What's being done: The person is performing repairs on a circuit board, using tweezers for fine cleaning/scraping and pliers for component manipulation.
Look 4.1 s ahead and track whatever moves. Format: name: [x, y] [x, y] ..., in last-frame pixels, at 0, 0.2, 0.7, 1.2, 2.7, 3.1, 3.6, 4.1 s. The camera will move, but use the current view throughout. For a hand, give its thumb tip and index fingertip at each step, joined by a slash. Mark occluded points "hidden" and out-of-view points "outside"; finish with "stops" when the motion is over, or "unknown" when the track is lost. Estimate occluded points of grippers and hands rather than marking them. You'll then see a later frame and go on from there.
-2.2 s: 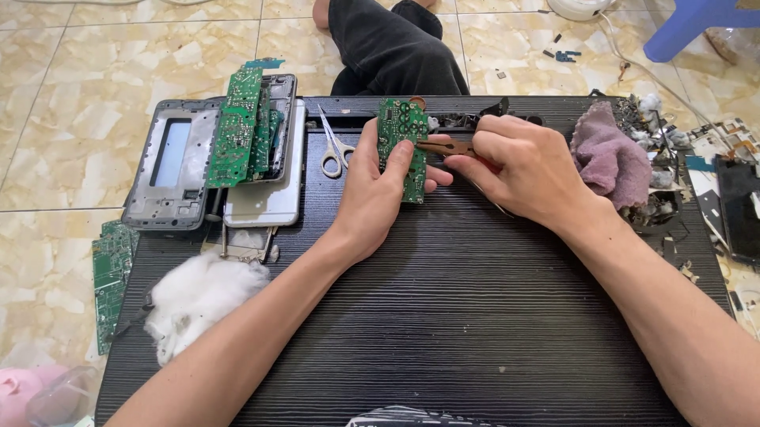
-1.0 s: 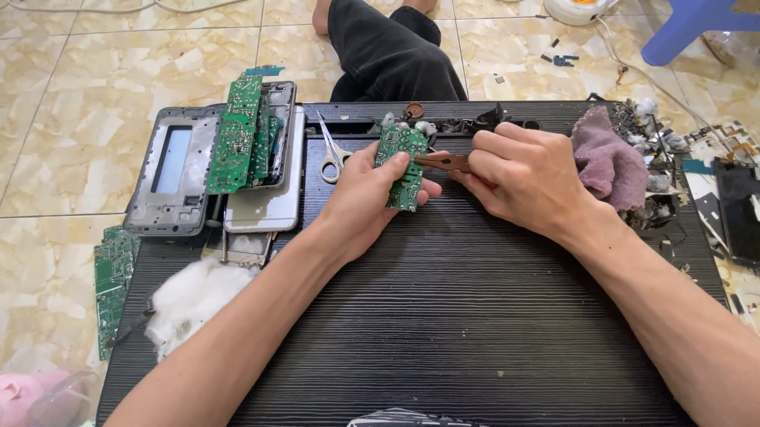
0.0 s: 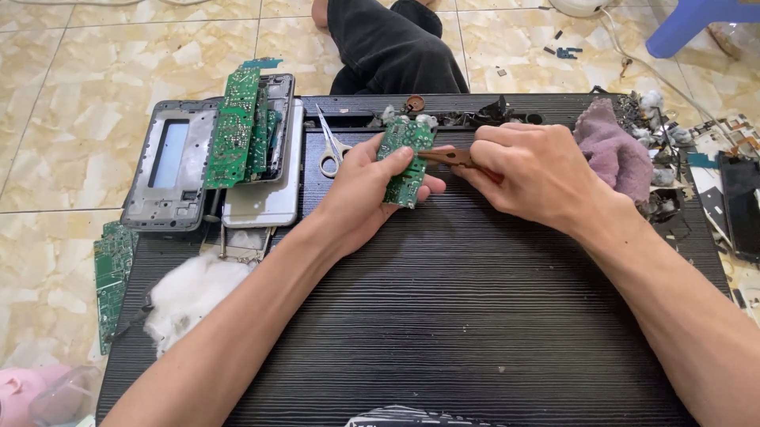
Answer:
left hand: [408, 151]/[423, 147] [408, 150]/[417, 143] [406, 147]/[411, 119] [408, 149]/[411, 118] [403, 141]/[407, 115] [404, 147]/[415, 130] [406, 149]/[428, 141] [400, 140]/[421, 134]
right hand: [462, 163]/[493, 170] [459, 167]/[493, 175] [459, 169]/[495, 178] [455, 167]/[495, 182] [456, 165]/[493, 177] [463, 166]/[486, 172] [471, 160]/[487, 153] [456, 157]/[457, 146]

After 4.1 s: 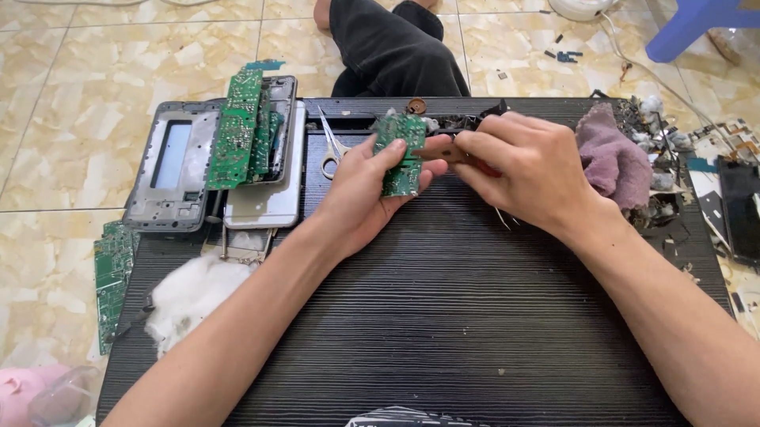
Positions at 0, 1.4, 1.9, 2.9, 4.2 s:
small green circuit board: [399, 155] [386, 146] [386, 154] stops
rusty red-handled pliers: [457, 153] [453, 147] [448, 157] [447, 159] [445, 164]
left hand: [401, 140]/[422, 135] [404, 142]/[399, 107] [409, 149]/[406, 119] [410, 146]/[422, 128] [411, 148]/[424, 138]
right hand: [457, 158]/[459, 147] [445, 156]/[450, 133] [437, 162]/[464, 167] [429, 157]/[471, 173] [435, 172]/[471, 178]

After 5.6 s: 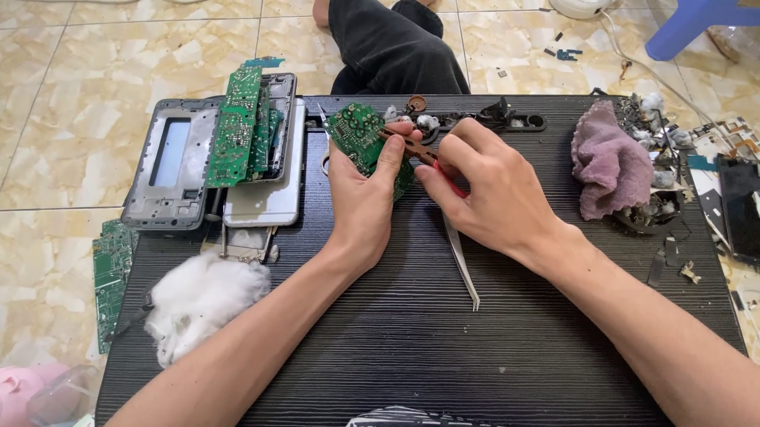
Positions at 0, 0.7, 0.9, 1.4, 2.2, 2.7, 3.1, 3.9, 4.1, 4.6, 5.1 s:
small green circuit board: [370, 149] [377, 158] [377, 160] [375, 149] [370, 143] [378, 153] [382, 160] [385, 168] [383, 163] stops
left hand: [401, 140]/[390, 124] [398, 144]/[399, 133] [398, 145]/[401, 137] [400, 133]/[401, 126] [398, 139]/[390, 111] [310, 111]/[394, 115] [342, 130]/[397, 124] [333, 149]/[393, 139] [326, 143]/[394, 136] [333, 142]/[398, 138] [330, 136]/[403, 131]
right hand: [425, 170]/[448, 176] [431, 172]/[455, 188] [432, 173]/[452, 191] [435, 167]/[461, 189] [424, 168]/[454, 189] [433, 172]/[457, 186] [437, 176]/[461, 192] [431, 175]/[452, 192] [431, 177]/[465, 199] [432, 175]/[454, 194] [434, 179]/[465, 202]

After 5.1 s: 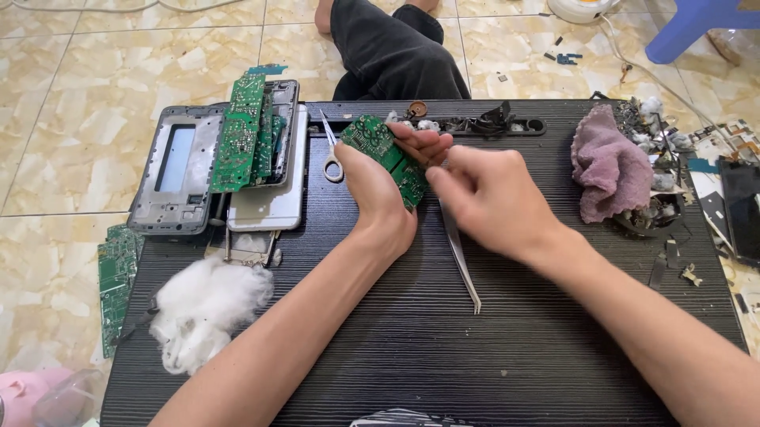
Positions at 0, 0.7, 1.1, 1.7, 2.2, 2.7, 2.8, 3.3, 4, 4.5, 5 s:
rusty red-handled pliers: [436, 170] [436, 167] [437, 167] [439, 165] [437, 167] [470, 135] [476, 135] [480, 134] [455, 151] [442, 162] [439, 160]
left hand: [330, 137]/[404, 132] [337, 140]/[403, 135] [332, 137]/[403, 131] [336, 131]/[404, 128] [330, 138]/[406, 125] [346, 123]/[402, 122] [344, 127]/[402, 123] [342, 126]/[405, 123] [345, 123]/[408, 119] [342, 122]/[406, 120] [325, 118]/[407, 112]
right hand: [435, 179]/[465, 201] [434, 173]/[459, 195] [436, 176]/[462, 207] [432, 169]/[458, 199] [432, 172]/[454, 206] [458, 139]/[490, 169] [467, 143]/[500, 165] [472, 141]/[505, 164] [446, 156]/[479, 179] [432, 168]/[454, 155] [429, 164]/[442, 156]

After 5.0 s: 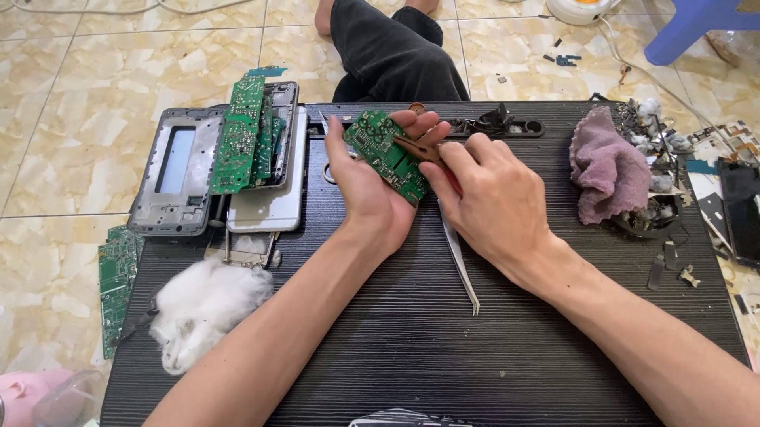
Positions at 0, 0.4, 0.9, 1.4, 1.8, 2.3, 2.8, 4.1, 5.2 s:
small green circuit board: [386, 157] [386, 158] [391, 162] [390, 160] [393, 162] [397, 162] [400, 159] [400, 163] [403, 149]
left hand: [324, 118]/[406, 112] [319, 117]/[397, 123] [329, 115]/[400, 130] [320, 117]/[401, 127] [328, 118]/[396, 134] [327, 121]/[404, 127] [325, 114]/[410, 120] [336, 110]/[401, 132] [331, 104]/[426, 99]
right hand: [428, 164]/[441, 156] [420, 162]/[443, 175] [425, 160]/[447, 165] [423, 153]/[451, 179] [424, 165]/[445, 148] [439, 151]/[452, 149] [445, 140]/[451, 145] [437, 150]/[449, 152] [456, 141]/[454, 155]

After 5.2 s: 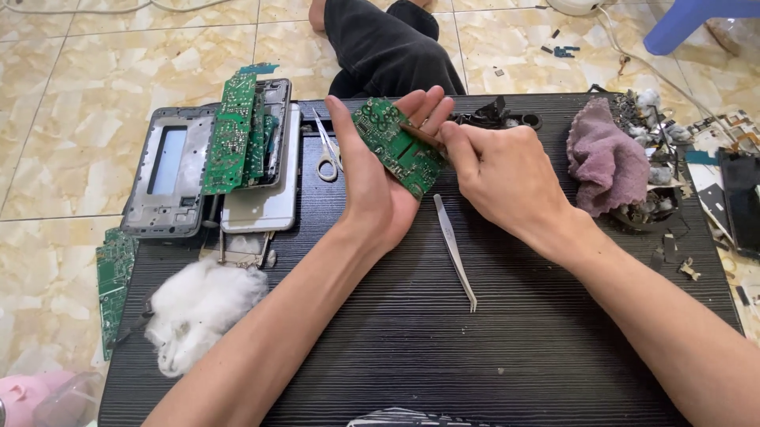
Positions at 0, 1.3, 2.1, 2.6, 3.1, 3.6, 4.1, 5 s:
small green circuit board: [398, 146] [394, 155] [391, 167] stops
rusty red-handled pliers: [444, 148] [440, 156] [434, 165] [427, 166] [429, 167] [435, 163] stops
left hand: [324, 101]/[420, 95] [324, 104]/[420, 101] [323, 124]/[403, 125] [317, 133]/[395, 138] [320, 124]/[394, 134] [323, 124]/[406, 126] [326, 126]/[400, 136] [317, 117]/[442, 129]
right hand: [451, 137]/[450, 152] [446, 141]/[448, 161] [434, 151]/[458, 177] [424, 151]/[449, 164] [428, 152]/[456, 172] [438, 140]/[463, 179] [436, 142]/[460, 168] [435, 142]/[455, 196]

